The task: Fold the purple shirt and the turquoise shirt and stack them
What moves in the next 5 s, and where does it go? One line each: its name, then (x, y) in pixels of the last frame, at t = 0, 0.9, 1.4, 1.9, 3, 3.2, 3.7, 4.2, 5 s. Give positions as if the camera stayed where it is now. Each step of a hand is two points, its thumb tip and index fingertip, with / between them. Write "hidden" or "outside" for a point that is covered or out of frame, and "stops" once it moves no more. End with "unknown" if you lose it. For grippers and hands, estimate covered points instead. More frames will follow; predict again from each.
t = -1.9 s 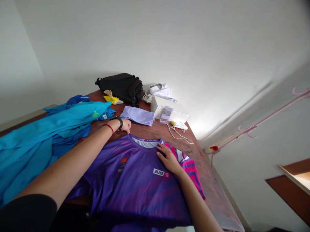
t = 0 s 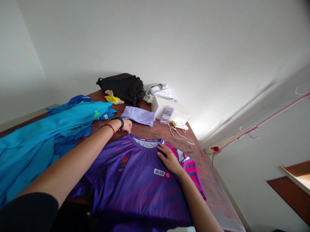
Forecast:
purple shirt with pink-striped sleeve: (142, 186) (142, 186) (141, 185) (141, 184) (141, 184) (141, 184) (141, 184) (137, 184) (136, 180)
left hand: (131, 132)/(129, 130) (130, 133)/(130, 128) (130, 133)/(130, 130) (139, 133)/(138, 129) (162, 156)/(162, 145) (162, 155)/(162, 144) (159, 152)/(160, 141) (140, 136)/(137, 129) (134, 129)/(130, 131)

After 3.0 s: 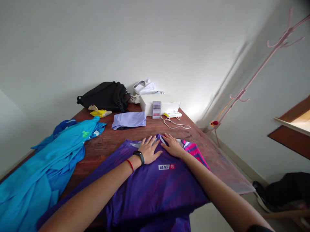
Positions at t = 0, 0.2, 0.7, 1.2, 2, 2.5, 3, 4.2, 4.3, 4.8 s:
purple shirt with pink-striped sleeve: (151, 185) (151, 185) (151, 185) (148, 185) (147, 182) (147, 174) (148, 178) (148, 178) (148, 178) (150, 180)
left hand: (162, 152)/(160, 141) (161, 150)/(159, 140) (159, 148)/(157, 138) (135, 141)/(131, 134) (127, 136)/(124, 139) (128, 131)/(124, 132) (143, 152)/(140, 140) (89, 198)/(80, 218) (101, 197)/(91, 220) (99, 197)/(91, 211)
right hand: (162, 144)/(161, 136) (159, 143)/(155, 136) (159, 141)/(156, 132) (158, 133)/(160, 136) (158, 131)/(159, 131) (158, 128)/(160, 127) (152, 137)/(153, 131) unknown

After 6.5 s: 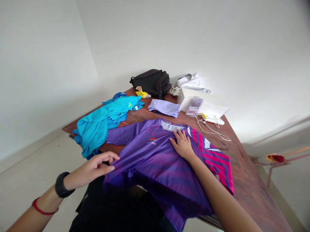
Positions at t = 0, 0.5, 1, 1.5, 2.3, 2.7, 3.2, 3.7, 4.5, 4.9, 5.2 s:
purple shirt with pink-striped sleeve: (163, 167) (164, 164) (164, 164) (162, 160) stops
left hand: (116, 167)/(119, 160) (125, 130)/(123, 126) (152, 119)/(148, 118) (150, 114)/(148, 116) (161, 116)/(158, 116) (170, 133)/(168, 121) (170, 130)/(163, 116) unknown

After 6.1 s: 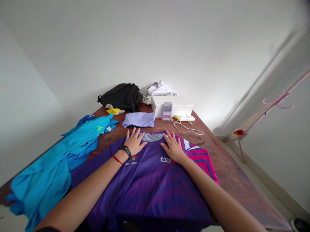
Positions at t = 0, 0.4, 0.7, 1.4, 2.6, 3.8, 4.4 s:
left hand: (146, 142)/(145, 132) (157, 165)/(167, 151) (160, 177)/(170, 159) (160, 172)/(170, 157) (164, 177)/(174, 157) (147, 175)/(155, 162) (88, 172)/(80, 164)
right hand: (161, 144)/(163, 134) (152, 165)/(150, 142) (151, 167)/(146, 150) (150, 165)/(146, 150) (151, 162)/(154, 158) (174, 133)/(161, 141) (170, 134)/(161, 143)

